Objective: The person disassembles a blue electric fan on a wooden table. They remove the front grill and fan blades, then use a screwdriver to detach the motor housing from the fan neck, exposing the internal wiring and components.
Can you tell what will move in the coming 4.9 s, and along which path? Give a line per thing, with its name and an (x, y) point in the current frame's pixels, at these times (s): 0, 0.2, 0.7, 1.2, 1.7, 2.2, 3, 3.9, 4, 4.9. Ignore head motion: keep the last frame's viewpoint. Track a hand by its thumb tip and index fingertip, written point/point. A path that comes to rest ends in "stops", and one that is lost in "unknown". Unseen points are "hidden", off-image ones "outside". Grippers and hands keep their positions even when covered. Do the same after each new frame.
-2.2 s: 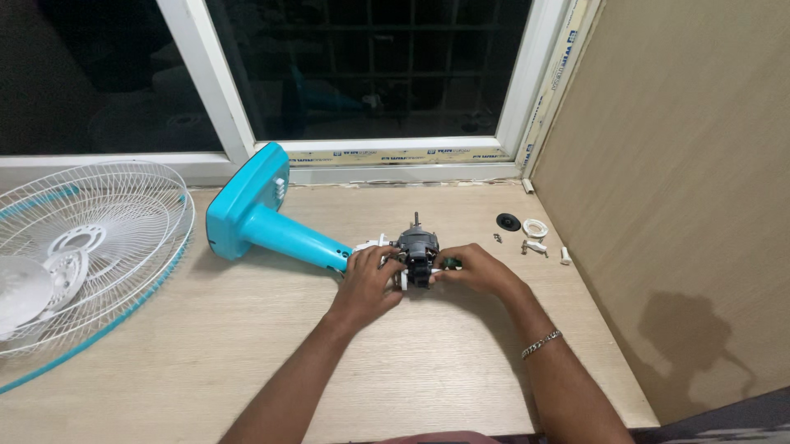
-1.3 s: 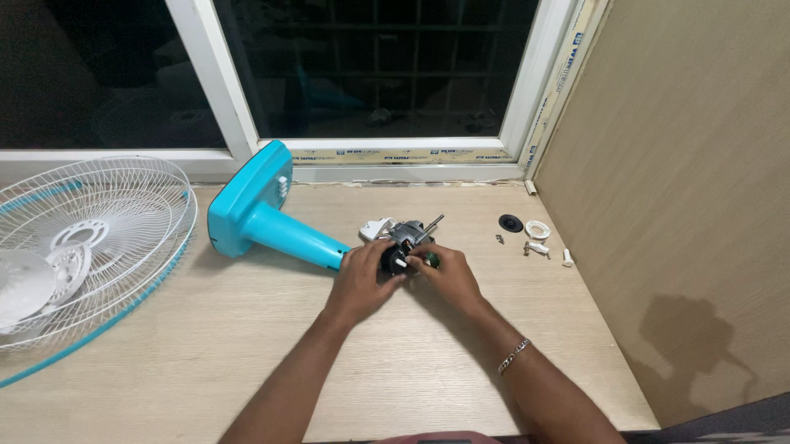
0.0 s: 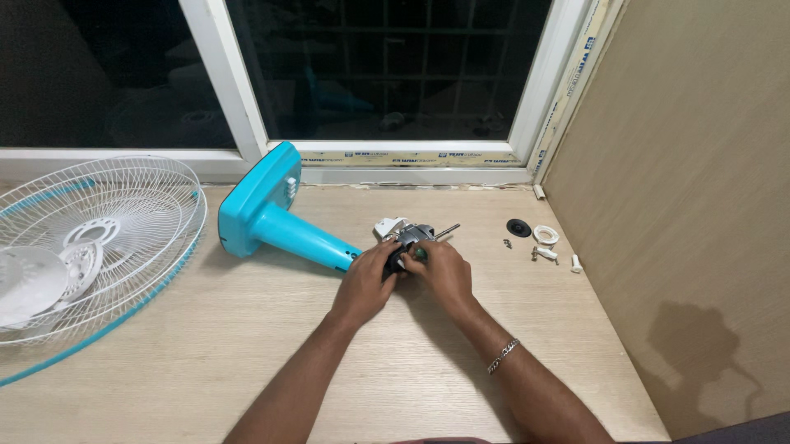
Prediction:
grey metal fan motor: (411, 241) (412, 241) (421, 245) (427, 244) (419, 245) stops
green-handled screwdriver: (420, 253) (428, 251) (519, 234) (530, 248) (540, 228) (451, 233) (436, 266) (436, 266) (435, 266) (426, 270)
left hand: (398, 276)/(396, 243) (397, 270)/(396, 239) (409, 266)/(410, 229) (419, 273)/(415, 231) (396, 274)/(397, 237) (405, 273)/(402, 237) (406, 276)/(404, 237) (399, 270)/(397, 234) stops
right hand: (403, 260)/(414, 259) (411, 260)/(419, 257) (496, 237)/(504, 239) (515, 253)/(524, 254) (534, 220)/(528, 221) (442, 238)/(445, 232) (422, 272)/(427, 261) (418, 269)/(429, 263) (417, 269)/(427, 263) (413, 276)/(418, 250)

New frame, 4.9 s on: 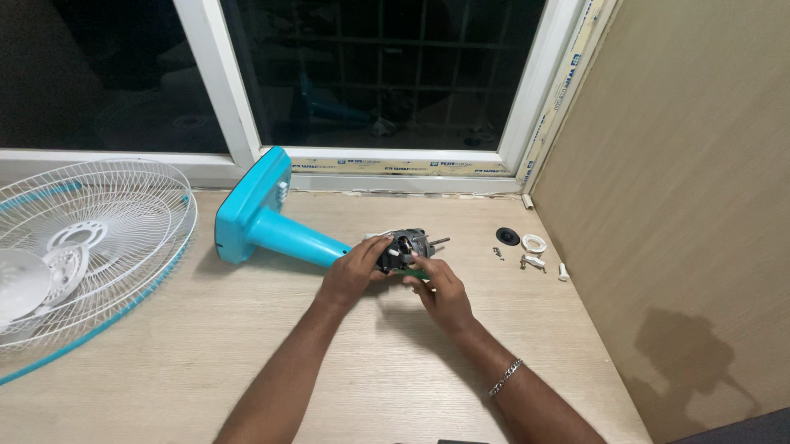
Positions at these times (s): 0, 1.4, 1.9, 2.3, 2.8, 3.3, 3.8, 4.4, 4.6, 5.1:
right hand: (406, 279)/(411, 254) (407, 290)/(411, 265) (404, 288)/(403, 278) (401, 293)/(402, 282) (395, 288)/(391, 268) (400, 285)/(398, 266) (400, 290)/(400, 270) (399, 289)/(396, 274) (406, 285)/(404, 267) (411, 287)/(408, 271)

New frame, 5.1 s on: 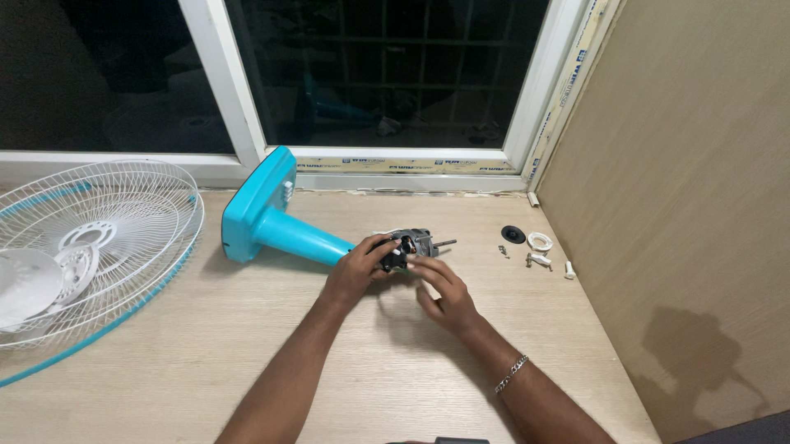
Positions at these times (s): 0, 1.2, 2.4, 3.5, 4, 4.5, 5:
green-handled screwdriver: (416, 275) (419, 273) (416, 277) (417, 280) (417, 279) (430, 269) (511, 250)
right hand: (415, 286)/(412, 270) (414, 279)/(418, 256) (402, 282)/(405, 270) (401, 281)/(403, 270) (401, 282)/(404, 272) (406, 293)/(412, 272) (504, 257)/(509, 249)

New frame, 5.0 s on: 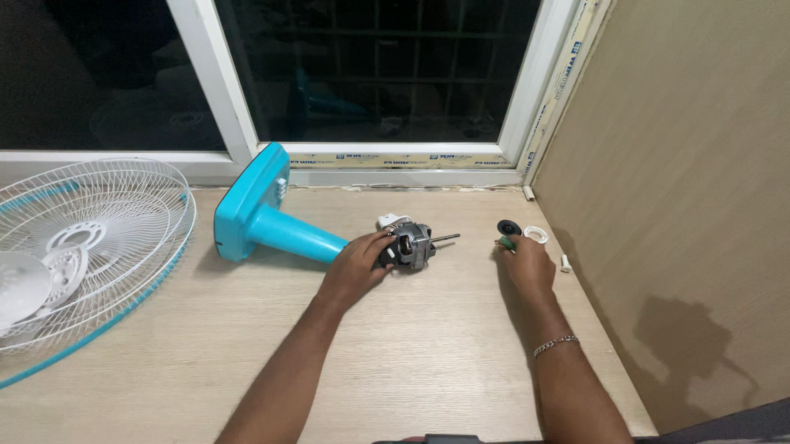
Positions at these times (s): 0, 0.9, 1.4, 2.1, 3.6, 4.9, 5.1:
green-handled screwdriver: (506, 243) (490, 237) (418, 271) (436, 254) (680, 236) (644, 256) (500, 200)
black plastic gearbox cover: (389, 255) (388, 258) (392, 258) (411, 257) (517, 240) stops
left hand: (391, 271)/(392, 236) (392, 274)/(393, 242) (393, 272)/(395, 244) (407, 286)/(402, 242) (396, 274)/(388, 229) stops
right hand: (500, 250)/(505, 242) (477, 244)/(476, 243) (405, 276)/(409, 260) (417, 255)/(419, 255) (731, 264)/(703, 239) (726, 267)/(668, 264) (490, 188)/(474, 198)

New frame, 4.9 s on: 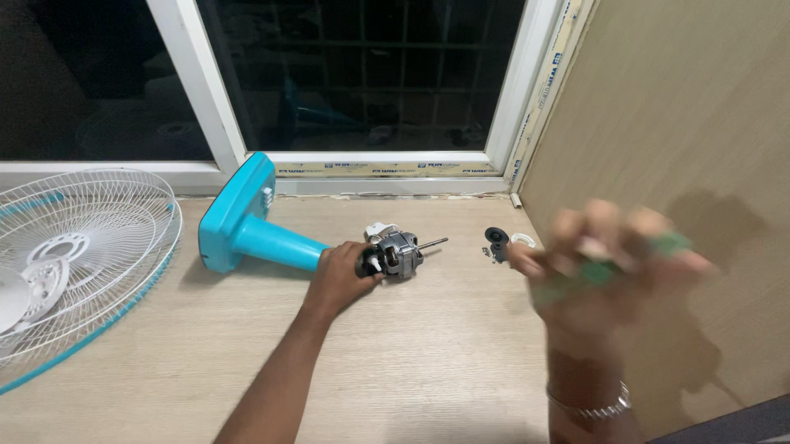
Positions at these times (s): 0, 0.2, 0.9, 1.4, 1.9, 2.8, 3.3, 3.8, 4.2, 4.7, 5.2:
green-handled screwdriver: (607, 268) (478, 212) (397, 271) (393, 271) (410, 269) (444, 249) (446, 252) (471, 255) (553, 253) (550, 255) (475, 246)
white plastic gear shaft: (374, 263) (378, 265) (382, 262) (381, 264) (389, 270) (416, 248) (414, 246) (449, 251) (477, 255) (513, 259) (548, 263)
small white plastic gear: hidden hidden hidden hidden hidden (380, 251) (398, 254) (448, 254) (474, 258) (506, 262) (538, 267)
left hand: (381, 279)/(370, 248) (383, 281)/(369, 251) (386, 276)/(368, 247) (381, 272)/(367, 250) (386, 277)/(368, 247) (384, 263)/(381, 250) (402, 267)/(400, 247) (444, 268)/(444, 243) (472, 268)/(470, 253) (472, 272)/(471, 258) (385, 242)/(377, 230)
right hand: (684, 277)/(628, 275) (468, 201)/(453, 211) (382, 277)/(390, 264) (382, 274)/(388, 258) (399, 272)/(393, 262) (428, 244)/(419, 251) (424, 251)/(421, 250) (449, 256)/(450, 249) (541, 258)/(549, 256) (542, 260)/(554, 255) (458, 253)/(466, 249)

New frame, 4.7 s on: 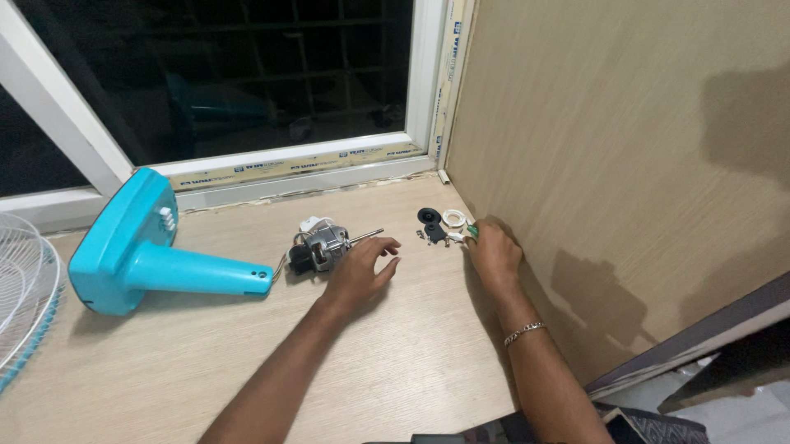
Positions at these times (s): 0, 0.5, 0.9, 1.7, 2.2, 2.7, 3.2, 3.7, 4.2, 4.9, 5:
green-handled screwdriver: (473, 231) (399, 235) (361, 260) (386, 236) (358, 260) (359, 269) (351, 270) (347, 278) (342, 280) stops
white plastic gear shaft: (437, 242) (470, 240) stops
small white plastic gear: (431, 246) (462, 245) stops
left hand: (397, 263)/(395, 249) (302, 249)/(292, 237) (314, 261)/(300, 255) (320, 297)/(316, 246) (324, 290)/(310, 253) (320, 288)/(309, 258) (324, 295)/(319, 267) (323, 290)/(315, 272) (328, 294)/(317, 271) (324, 291)/(316, 273) (323, 290)/(316, 272)
right hand: (466, 237)/(476, 230) (382, 245)/(391, 239) (351, 270)/(350, 263) (380, 231)/(378, 234) (347, 266)/(348, 256) (345, 274)/(351, 260) (337, 273)/(344, 259) (329, 279)/(339, 266) (327, 279)/(335, 268) stops

